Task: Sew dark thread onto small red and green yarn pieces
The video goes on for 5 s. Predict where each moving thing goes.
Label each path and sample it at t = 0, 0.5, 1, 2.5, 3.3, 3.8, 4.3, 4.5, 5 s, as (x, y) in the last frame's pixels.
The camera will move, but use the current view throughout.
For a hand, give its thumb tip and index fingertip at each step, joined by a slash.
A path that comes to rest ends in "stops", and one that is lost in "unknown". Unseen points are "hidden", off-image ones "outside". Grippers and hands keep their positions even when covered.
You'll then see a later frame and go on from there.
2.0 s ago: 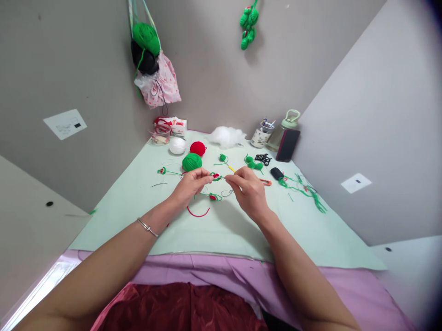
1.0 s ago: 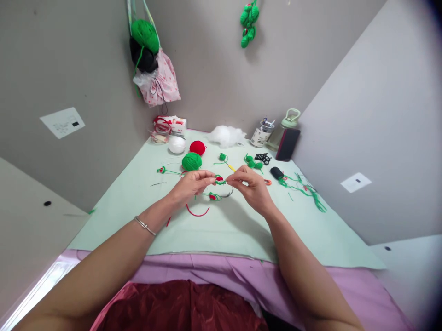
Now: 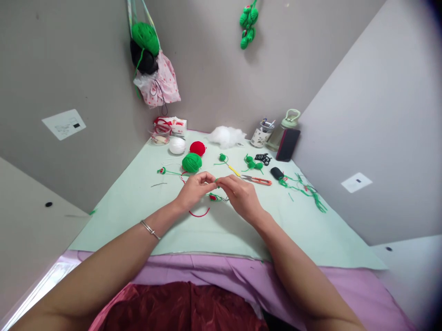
needle with dark thread: (218, 184) (283, 170) (322, 151) (222, 186) stops
left hand: (219, 184)/(216, 184) (212, 175)/(207, 175) (213, 175)/(211, 174) (216, 182)/(211, 183) (217, 175)/(215, 178) (216, 175)/(218, 181) (216, 179)/(214, 177) (220, 182)/(217, 181) (221, 182)/(219, 182)
right hand: (221, 184)/(216, 186) (327, 155)/(315, 166) (369, 144)/(355, 139) (226, 185)/(224, 190) (227, 182)/(225, 182) (226, 181)/(224, 182) (226, 181)/(223, 182) (223, 183)/(221, 184) (222, 181)/(220, 185)

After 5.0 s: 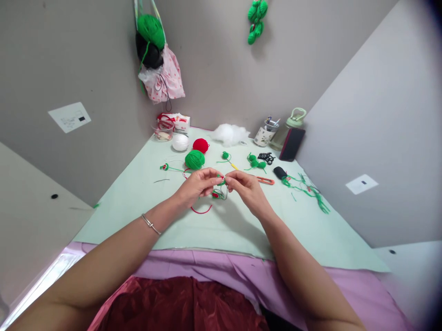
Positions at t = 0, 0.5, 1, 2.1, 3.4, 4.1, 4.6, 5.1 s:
small red and green crochet piece: (222, 180) (220, 180) (213, 178) (220, 179) (226, 183) (218, 179) stops
needle with dark thread: (226, 181) (222, 182) (331, 155) (228, 182) (231, 182) (221, 181) (223, 191) (225, 201)
left hand: (225, 179)/(222, 180) (223, 179)/(219, 179) (217, 176)/(210, 174) (221, 178)/(218, 175) (225, 182)/(223, 180) (222, 183)/(216, 180) (214, 175)/(208, 173) (217, 176)/(210, 174)
right hand: (225, 178)/(224, 183) (225, 181)/(223, 182) (413, 154)/(414, 166) (236, 179)/(230, 184) (232, 180)/(232, 181) (224, 189)/(217, 192) unknown

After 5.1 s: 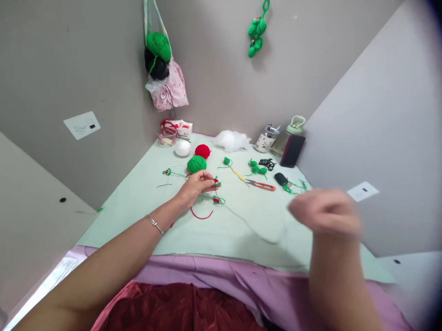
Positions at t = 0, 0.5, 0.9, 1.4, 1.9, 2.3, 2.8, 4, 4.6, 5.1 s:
needle with dark thread: (225, 207) (227, 217) (215, 206) (221, 217) stops
orange thread snips: (262, 185) (262, 185) (262, 185) (258, 184) (258, 173) (232, 181) (232, 183) stops

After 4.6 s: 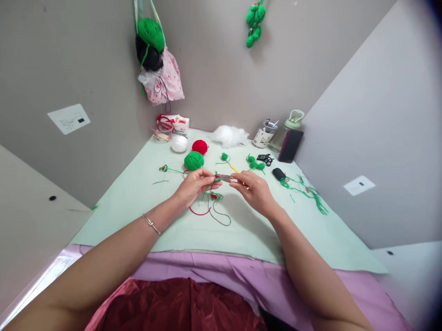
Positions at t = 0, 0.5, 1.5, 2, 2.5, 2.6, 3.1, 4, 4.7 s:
small red and green crochet piece: (217, 178) (218, 178) (216, 176) (216, 175) (185, 150) (178, 148) (175, 157) (168, 174) (168, 174)
small red and green crochet piece: (164, 168) (164, 168) (164, 168) (164, 168) hidden hidden hidden (165, 168) (218, 180)
needle with dark thread: (219, 213) (219, 213) (219, 213) (220, 207) (250, 186) (250, 183) (252, 183) (244, 185) (239, 185)
orange thread snips: (229, 179) (231, 180) (263, 180) stops
left hand: (217, 177)/(212, 177) (217, 177)/(212, 177) (215, 177)/(210, 176) (215, 177)/(210, 175) (186, 153)/(182, 149) (178, 150)/(174, 146) (188, 158)/(192, 153) (165, 168)/(163, 167) (221, 183)/(219, 179)
right hand: (232, 183)/(230, 181) (232, 183)/(231, 183) (221, 201)/(223, 206) (226, 200)/(224, 203) (263, 162)/(262, 163) (263, 162)/(263, 163) (265, 162)/(263, 160) (253, 167)/(252, 167) (244, 173)/(243, 175)

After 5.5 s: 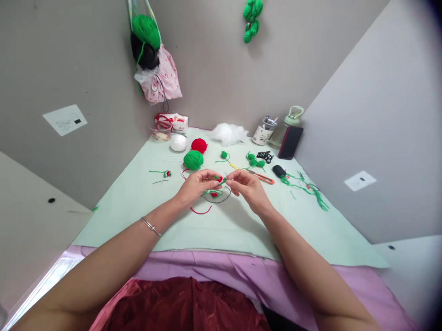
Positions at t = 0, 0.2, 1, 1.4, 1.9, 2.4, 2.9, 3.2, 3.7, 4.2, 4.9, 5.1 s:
small red and green crochet piece: (167, 174) (167, 174) (173, 165) (208, 171) (218, 180) (208, 169) (207, 173) (209, 178) (213, 180) (210, 171) (214, 179) (214, 179)
small red and green crochet piece: (214, 194) (214, 194) (214, 194) (214, 194) (214, 194) (214, 194) (214, 194) (214, 194) (214, 194) (214, 194) (220, 184) (220, 184)
small red and green crochet piece: (220, 179) (222, 184) (215, 188) (215, 188) (215, 188) (215, 188) (217, 181) (216, 180) (217, 181) (212, 174) (216, 182) (216, 181)
needle with dark thread: (229, 188) (228, 187) (230, 184) (230, 186) (227, 192) (227, 189) (224, 194) (224, 193) (224, 193) (218, 198) (225, 195) (225, 194)
left hand: (223, 184)/(222, 179) (215, 175)/(215, 174) (177, 170)/(177, 163) (207, 169)/(210, 167) (218, 178)/(213, 177) (208, 168)/(205, 166) (210, 174)/(211, 171) (215, 182)/(213, 181) (215, 179)/(212, 180) (211, 171)/(205, 173) (216, 180)/(212, 179) (217, 183)/(211, 179)
right hand: (227, 181)/(230, 181) (226, 181)/(230, 182) (230, 177)/(233, 178) (229, 177)/(229, 178) (223, 183)/(220, 183) (225, 181)/(223, 182) (219, 183)/(217, 184) (218, 182)/(218, 187) (220, 182)/(218, 187) (218, 195)/(213, 194) (222, 183)/(222, 186) (223, 181)/(221, 186)

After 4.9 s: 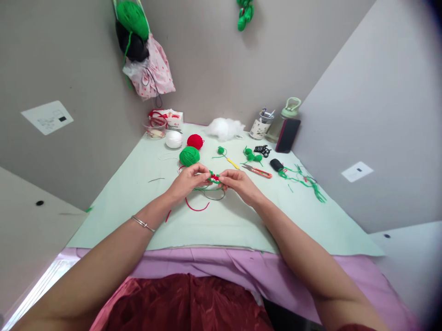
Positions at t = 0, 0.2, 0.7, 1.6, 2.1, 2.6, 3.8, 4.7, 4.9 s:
small red and green crochet piece: (210, 175) (210, 175) (202, 179) hidden hidden hidden hidden hidden hidden
small red and green crochet piece: (215, 179) (215, 180) (201, 186) (201, 186) (201, 186) (201, 186) hidden hidden hidden
small red and green crochet piece: (212, 177) (212, 177) (205, 183) hidden hidden hidden hidden hidden hidden
needle with dark thread: (221, 190) (221, 190) (222, 181) (256, 160) (268, 161) (257, 170) (212, 180) (219, 180) (219, 180)
left hand: (212, 176)/(208, 175) (213, 179)/(207, 175) (206, 175)/(208, 169) (208, 169)/(213, 175) (200, 164)/(203, 168) (205, 167)/(206, 171) (208, 170)/(209, 171) (211, 181)/(205, 181) (213, 180)/(205, 179)
right hand: (218, 178)/(218, 182) (219, 177)/(218, 181) (229, 168)/(225, 160) (277, 147)/(278, 148) (299, 153)/(302, 152) (286, 148)/(288, 146) (213, 182)/(212, 186) (223, 177)/(223, 183) (223, 179)/(224, 185)

